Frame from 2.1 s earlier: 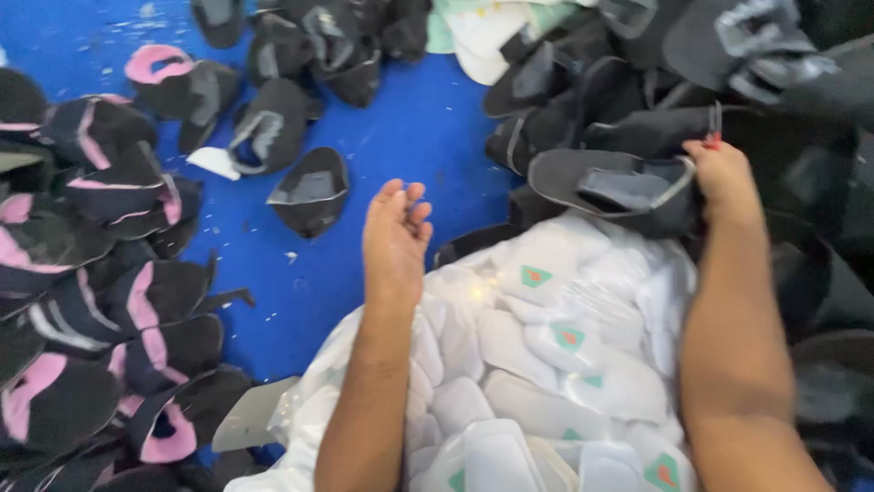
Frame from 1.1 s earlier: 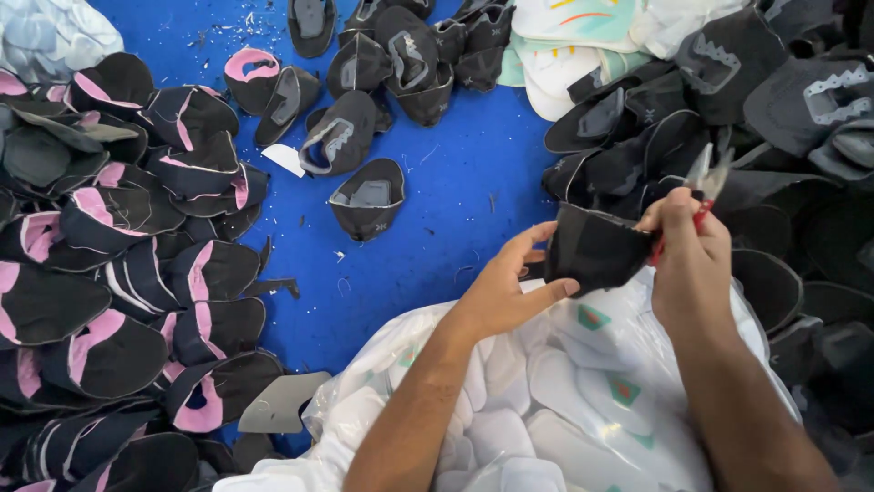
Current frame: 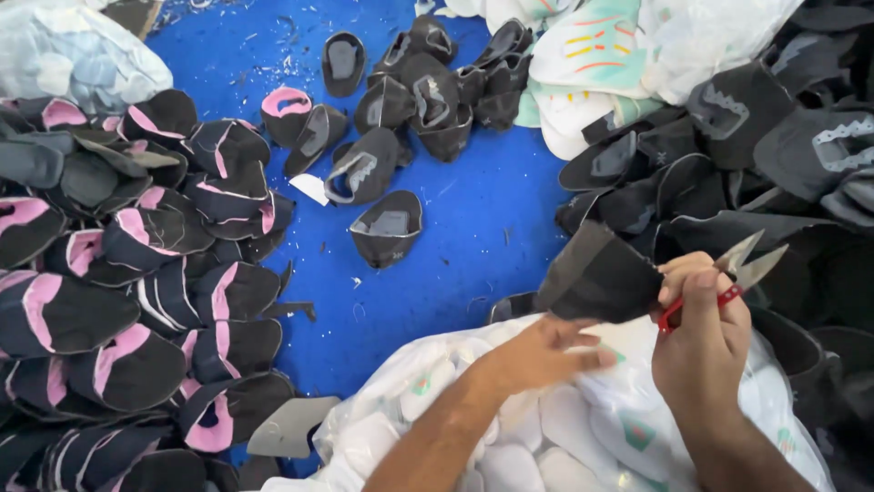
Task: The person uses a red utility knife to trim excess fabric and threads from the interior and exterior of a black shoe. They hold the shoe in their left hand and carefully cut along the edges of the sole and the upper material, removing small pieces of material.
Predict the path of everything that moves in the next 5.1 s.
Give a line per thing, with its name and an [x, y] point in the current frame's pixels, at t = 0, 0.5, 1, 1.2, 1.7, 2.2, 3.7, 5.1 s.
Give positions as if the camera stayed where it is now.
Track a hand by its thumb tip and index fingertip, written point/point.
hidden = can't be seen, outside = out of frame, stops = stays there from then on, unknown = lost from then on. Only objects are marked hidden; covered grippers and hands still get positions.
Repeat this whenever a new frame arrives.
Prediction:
black shoe upper with gray tongue: [601, 277] [575, 276] [559, 265] [562, 264] [561, 255] [431, 222] [558, 310] [555, 304]
red-handled thread snips: [724, 284] [788, 252] [765, 294] [735, 304] [720, 288] [711, 205] [622, 251] [618, 245]
left hand: [607, 358]/[599, 326] [512, 268]/[523, 267] [494, 260]/[504, 262] [494, 258]/[504, 259] [491, 255]/[501, 263] [382, 241]/[406, 223] [453, 245]/[477, 274] [452, 240]/[479, 265]
right hand: [709, 272]/[672, 297] [772, 244]/[722, 253] [750, 309]/[778, 289] [723, 322]/[740, 305] [708, 302]/[726, 284] [714, 219]/[714, 237] [605, 265]/[597, 268] [600, 260]/[591, 263]

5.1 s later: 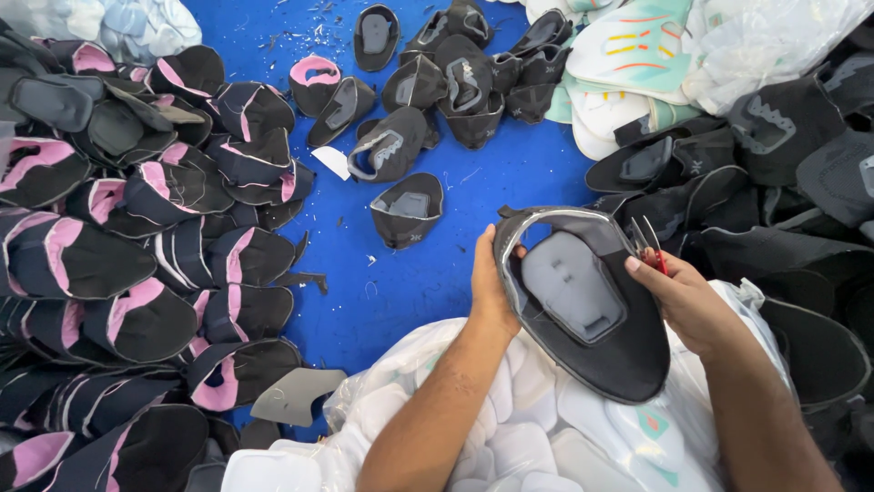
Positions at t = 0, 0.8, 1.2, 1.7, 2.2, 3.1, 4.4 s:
black shoe upper with gray tongue: [583, 301] [585, 297] [592, 277] [599, 247] [520, 207] [552, 218] [542, 219]
red-handled thread snips: [653, 250] [654, 248] [674, 246] [701, 248] [648, 266] [605, 278] [595, 284]
left hand: [487, 225]/[513, 253] [492, 223]/[515, 244] [508, 226]/[536, 225] [547, 255]/[585, 249] [536, 256]/[528, 230] [530, 241]/[552, 234] [521, 250]/[533, 237]
right hand: [633, 262]/[622, 265] [635, 261]/[628, 263] [639, 261]/[636, 253] [650, 256]/[649, 240] [669, 273]/[647, 282] [589, 296]/[613, 283] [581, 302]/[611, 293]

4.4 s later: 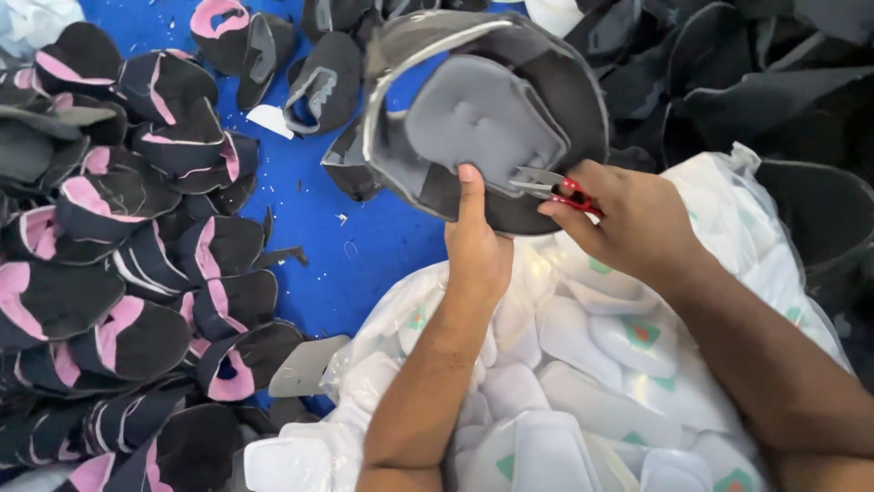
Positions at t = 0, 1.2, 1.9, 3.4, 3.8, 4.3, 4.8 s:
black shoe upper with gray tongue: [485, 123] [506, 121] [491, 127] [479, 133] [495, 141] [522, 131] [519, 156]
red-handled thread snips: [557, 189] [674, 166] [630, 180] [586, 185] [604, 163] [633, 169] [616, 181]
left hand: [465, 169]/[482, 146] [535, 190]/[518, 163] [510, 171]/[486, 140] [490, 170]/[472, 142] [503, 174]/[487, 144] [547, 202]/[526, 147] [447, 170]/[490, 136]
right hand: [545, 212]/[576, 194] [632, 163]/[626, 165] [596, 179]/[598, 180] [570, 204]/[600, 185] [594, 182]/[614, 180] [590, 168]/[601, 156] [609, 181]/[604, 151]

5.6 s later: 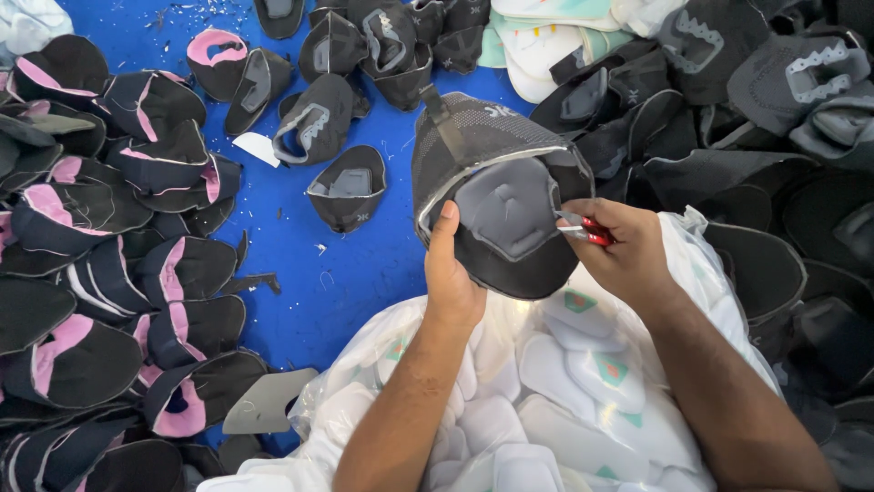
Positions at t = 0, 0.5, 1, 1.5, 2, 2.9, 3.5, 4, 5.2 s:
black shoe upper with gray tongue: [500, 194] [483, 194] [493, 199] [532, 194] [558, 205] [491, 214] [497, 215] [503, 209] [508, 218]
red-handled thread snips: [584, 228] [688, 216] [623, 217] [602, 249] [621, 248] [604, 257] [540, 239] [539, 230] [582, 225]
left hand: [449, 205]/[483, 182] [430, 192]/[459, 170] [459, 204]/[462, 176] [547, 251]/[524, 204] [559, 265]/[531, 203] [469, 218]/[458, 196] [470, 215]/[454, 191] [478, 219]/[478, 201] [470, 216]/[467, 197]
right hand: [564, 230]/[568, 210] [682, 189]/[625, 152] [580, 212]/[561, 196] [559, 242]/[560, 198] [574, 240]/[582, 238] [638, 258]/[579, 259] [528, 262]/[555, 239] [538, 248]/[555, 243] [568, 239]/[587, 237]

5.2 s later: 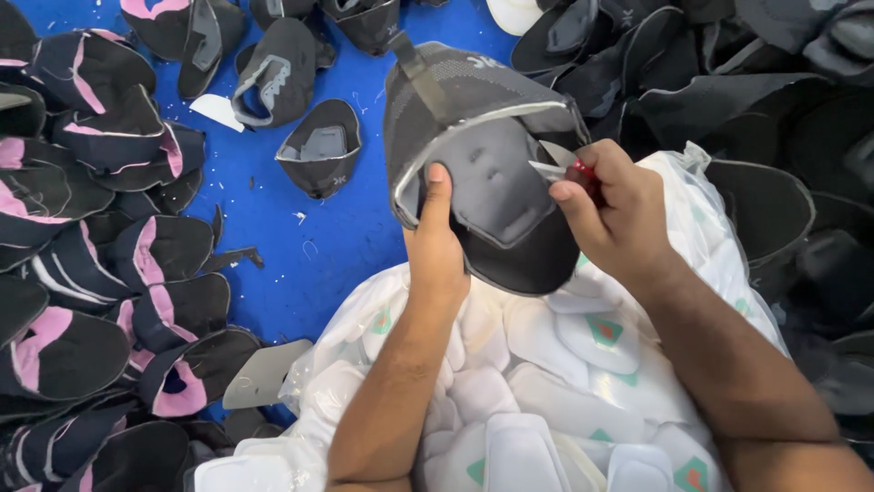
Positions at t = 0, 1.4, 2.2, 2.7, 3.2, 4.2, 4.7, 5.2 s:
black shoe upper with gray tongue: [485, 167] [501, 150] [462, 164] [435, 164] [460, 160] [485, 169] [526, 127] [368, 119]
red-handled thread snips: [569, 169] [548, 175] [570, 183] [585, 189] [549, 180] [605, 166] [647, 139] [546, 180]
left hand: [441, 169]/[438, 145] [462, 198]/[461, 180] [406, 183]/[420, 152] [389, 172]/[391, 143] [425, 177]/[413, 149] [434, 195]/[492, 173] [527, 208]/[519, 152] [439, 173]/[405, 127]
right hand: [554, 187]/[576, 183] [552, 197]/[565, 189] [579, 181]/[567, 177] [585, 195]/[575, 187] [530, 200]/[554, 189] [570, 166]/[538, 164] [624, 139]/[609, 156] [539, 202]/[553, 182]

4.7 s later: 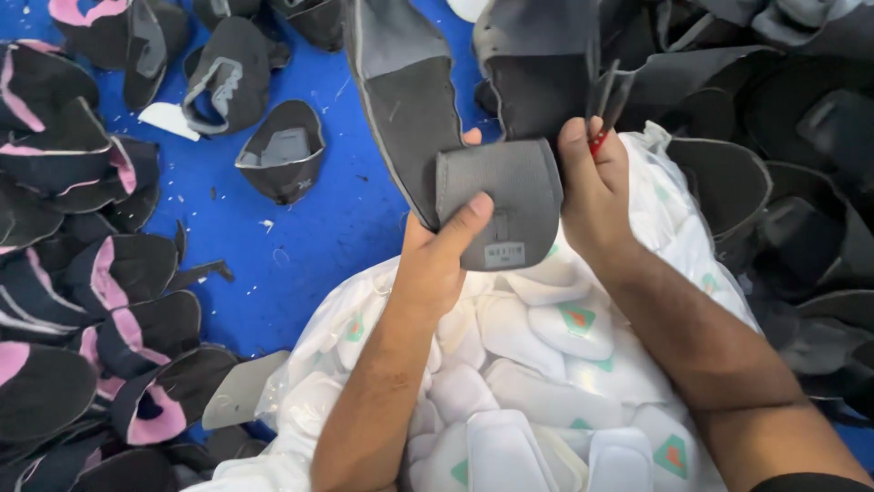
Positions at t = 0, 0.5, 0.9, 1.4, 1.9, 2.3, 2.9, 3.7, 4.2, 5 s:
black shoe upper with gray tongue: [478, 116] [309, 120] [392, 114] [366, 115] [402, 118] [296, 122] [271, 132] [298, 122] [306, 113] [310, 117]
red-handled thread snips: [601, 120] [504, 170] [495, 174] [496, 176] [494, 184] [506, 175] [494, 182] [519, 167] [487, 175] [489, 184]
left hand: [485, 200]/[474, 143] [390, 172]/[352, 125] [435, 176]/[415, 125] [410, 170]/[388, 121] [420, 170]/[415, 121] [389, 174]/[350, 127] [400, 181]/[341, 139] [400, 179]/[341, 131] [414, 185]/[364, 135] [411, 185]/[356, 137]
right hand: [578, 121]/[565, 140] [499, 192]/[510, 171] [487, 193]/[513, 178] [487, 201]/[514, 169] [489, 201]/[516, 180] [493, 196]/[518, 177] [481, 203]/[505, 178] [508, 185]/[523, 179] [488, 197]/[509, 186] [480, 207]/[504, 184]

